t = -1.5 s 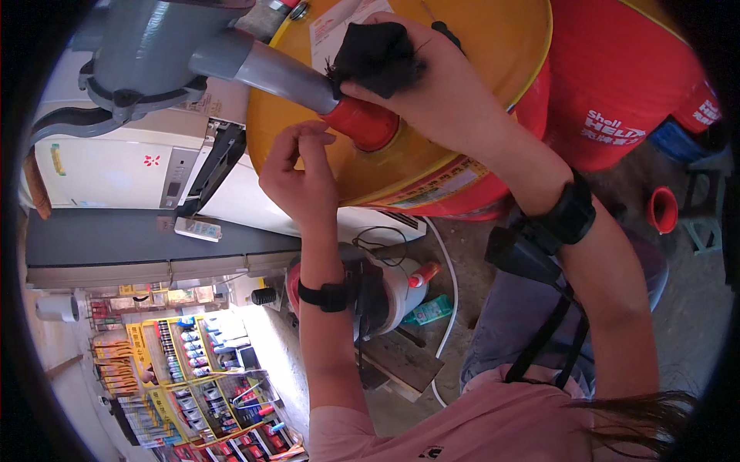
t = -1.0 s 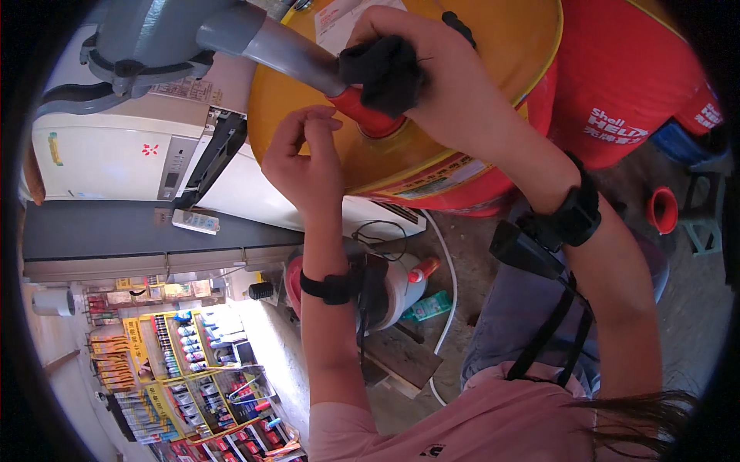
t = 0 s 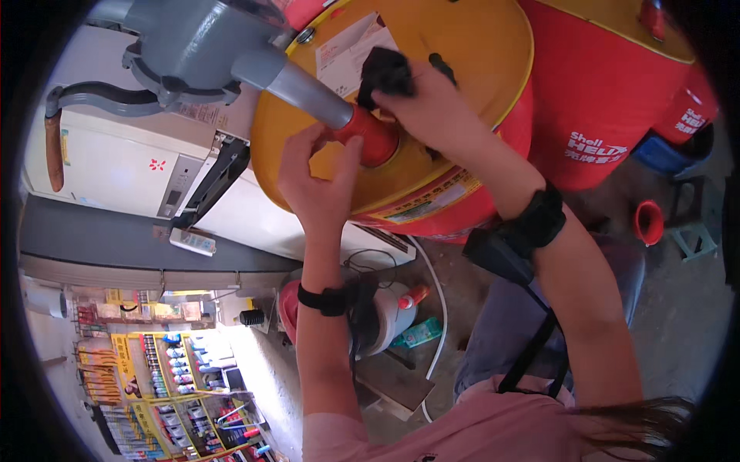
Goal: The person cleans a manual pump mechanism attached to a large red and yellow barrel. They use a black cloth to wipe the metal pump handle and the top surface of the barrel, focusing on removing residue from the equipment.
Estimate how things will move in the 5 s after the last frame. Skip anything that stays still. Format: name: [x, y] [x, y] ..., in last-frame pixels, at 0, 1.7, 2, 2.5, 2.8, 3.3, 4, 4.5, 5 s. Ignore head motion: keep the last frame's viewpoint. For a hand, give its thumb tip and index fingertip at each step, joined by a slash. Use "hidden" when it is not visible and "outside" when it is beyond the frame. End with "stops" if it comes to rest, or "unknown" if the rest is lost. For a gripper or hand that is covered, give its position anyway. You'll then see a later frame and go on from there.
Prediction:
black cloth: [385, 75] [394, 81] [418, 73] [443, 232] [420, 278] [423, 285] [446, 260] [393, 172] [371, 155]
left hand: [349, 141]/[328, 129] [172, 103]/[170, 78] [257, 145]/[241, 135] [394, 241]/[379, 227] [383, 248]/[377, 242] [375, 259]/[387, 257] [402, 265]/[391, 250] [331, 177]/[310, 164] [338, 184]/[326, 178]
right hand: [370, 92]/[371, 76] [378, 99]/[377, 81] [393, 75]/[390, 65] [411, 249]/[408, 221] [416, 272]/[402, 259] [422, 289]/[406, 273] [419, 274]/[409, 243] [393, 165]/[361, 145] [376, 155]/[344, 132]

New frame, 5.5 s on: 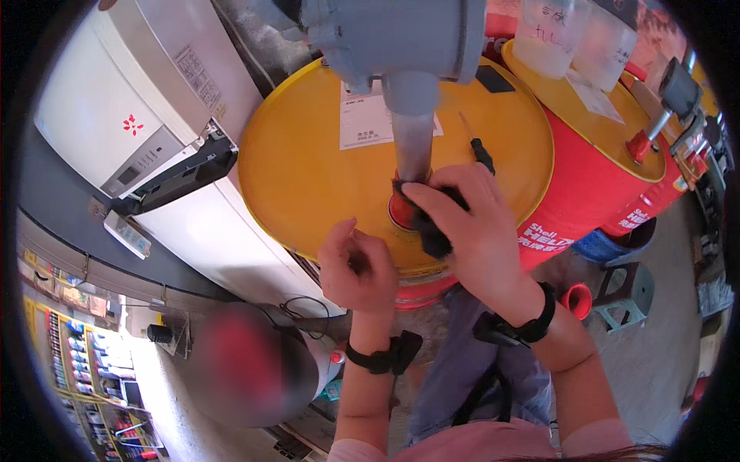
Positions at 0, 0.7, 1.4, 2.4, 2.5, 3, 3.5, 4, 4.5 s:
black cloth: [431, 219] [471, 188] [453, 165] [463, 170] [453, 179] [444, 212] [422, 216] [453, 226] [428, 217]
left hand: [357, 229]/[347, 220] [346, 230]/[345, 220] [343, 235]/[342, 221] [340, 229]/[341, 220] [340, 229]/[341, 220] [345, 227]/[346, 218] stops
right hand: [438, 221]/[422, 189] [446, 190]/[456, 178] [427, 167]/[436, 161] [440, 169]/[446, 151] [433, 178]/[442, 157] [426, 211]/[432, 185] [418, 216]/[413, 193] [439, 221]/[435, 190] [424, 214]/[414, 192]

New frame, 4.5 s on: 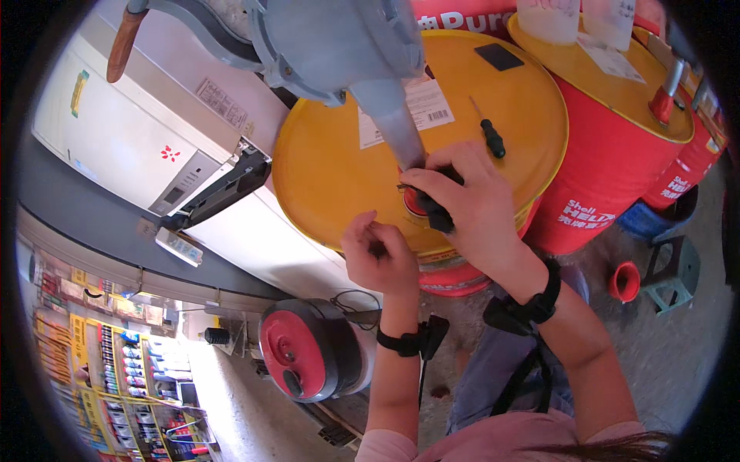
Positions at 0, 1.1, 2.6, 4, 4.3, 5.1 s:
black cloth: [435, 202] [468, 163] [439, 235] [322, 134] [322, 135] [374, 167]
left hand: [370, 221]/[367, 213] [354, 233]/[351, 224] [424, 257]/[407, 219] [246, 37]/[292, 45] [233, 33]/[286, 51] [334, 145]/[329, 125]
right hand: [432, 200]/[418, 181] [457, 165]/[457, 147] [429, 248]/[434, 213] [488, 162]/[498, 133] [488, 162]/[496, 133] [487, 143]/[503, 136]

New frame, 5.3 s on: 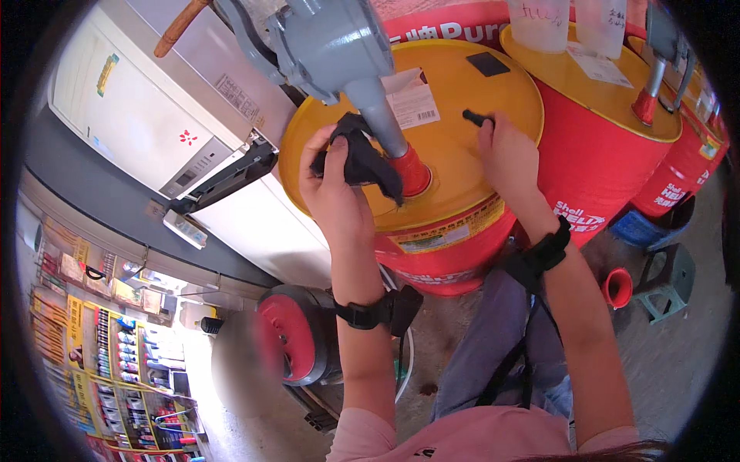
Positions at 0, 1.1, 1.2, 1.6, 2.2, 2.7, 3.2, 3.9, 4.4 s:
black cloth: [362, 158] [348, 150] [353, 147] [360, 145] [349, 128] [372, 134] [375, 129] [352, 134] [371, 131]
green-handled screwdriver: [472, 118] [403, 213] [401, 210] [401, 191] [379, 151] [408, 89] [476, 37] [384, 141] [417, 132]
left hand: [339, 142]/[332, 128] [329, 129]/[320, 119] [336, 130]/[328, 118] [338, 117]/[331, 121] [338, 108]/[333, 103] [347, 102]/[341, 96] [347, 99]/[344, 95] [346, 121]/[343, 115] [347, 112]/[342, 103]
right hand: [484, 124]/[492, 125] [435, 250]/[407, 221] [433, 250]/[407, 221] [427, 233]/[402, 201] [387, 165]/[348, 170] [449, 51]/[366, 102] [447, 22]/[454, 37] [391, 116]/[350, 142] [444, 120]/[408, 133]

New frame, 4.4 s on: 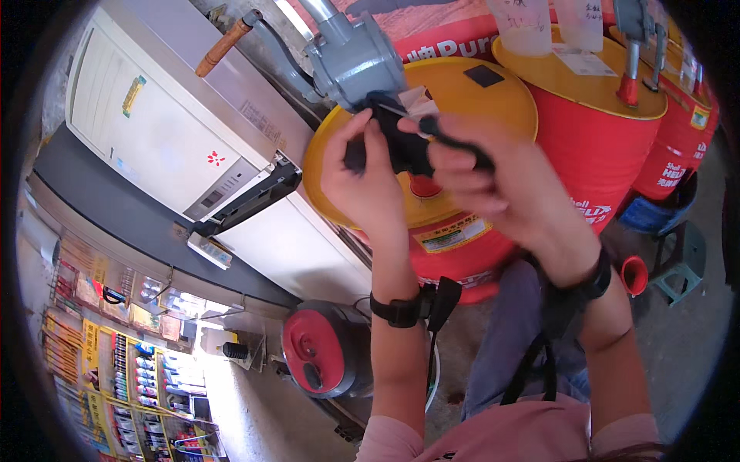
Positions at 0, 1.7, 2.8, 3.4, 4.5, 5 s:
black cloth: [393, 139] [374, 138] [423, 135] [402, 152] [379, 132] [383, 122]
green-handled screwdriver: [434, 128] [401, 147] [436, 139] [450, 195] [415, 174] [423, 172]
left hand: [372, 123]/[367, 117] [372, 130]/[368, 123] [426, 144]/[422, 131] [383, 150]/[381, 137] [363, 143]/[361, 123] [368, 140]/[355, 114]
right hand: [452, 118]/[427, 131] [418, 157]/[405, 135] [433, 143]/[423, 127] [460, 210]/[444, 182] [420, 194]/[409, 142] [415, 171]/[393, 132]

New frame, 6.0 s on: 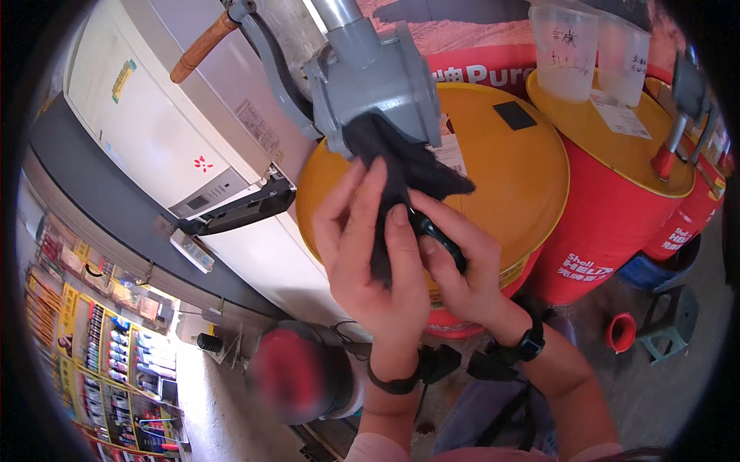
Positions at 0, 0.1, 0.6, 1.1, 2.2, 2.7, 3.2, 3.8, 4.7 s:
black cloth: [399, 169] [395, 158] [394, 227] [410, 241] [426, 250] [412, 243] [404, 200] [384, 182] [391, 172]
green-handled screwdriver: [429, 229] [425, 219] [479, 278] [491, 280] [479, 284] [488, 286] [459, 241] [434, 235] [434, 214]
left hand: [391, 210]/[375, 162] [391, 208]/[372, 162] [368, 210]/[351, 207] [379, 212]/[364, 203] [391, 223]/[394, 208] [377, 217]/[381, 199] [384, 187]/[377, 160] [376, 196]/[354, 154] [386, 236]/[370, 213]
right hand: [419, 244]/[408, 188] [423, 242]/[411, 187] [481, 296]/[461, 251] [523, 283]/[466, 252] [516, 256]/[452, 284] [492, 300]/[483, 273] [458, 260]/[461, 228] [435, 239]/[426, 209] [430, 232]/[422, 193]

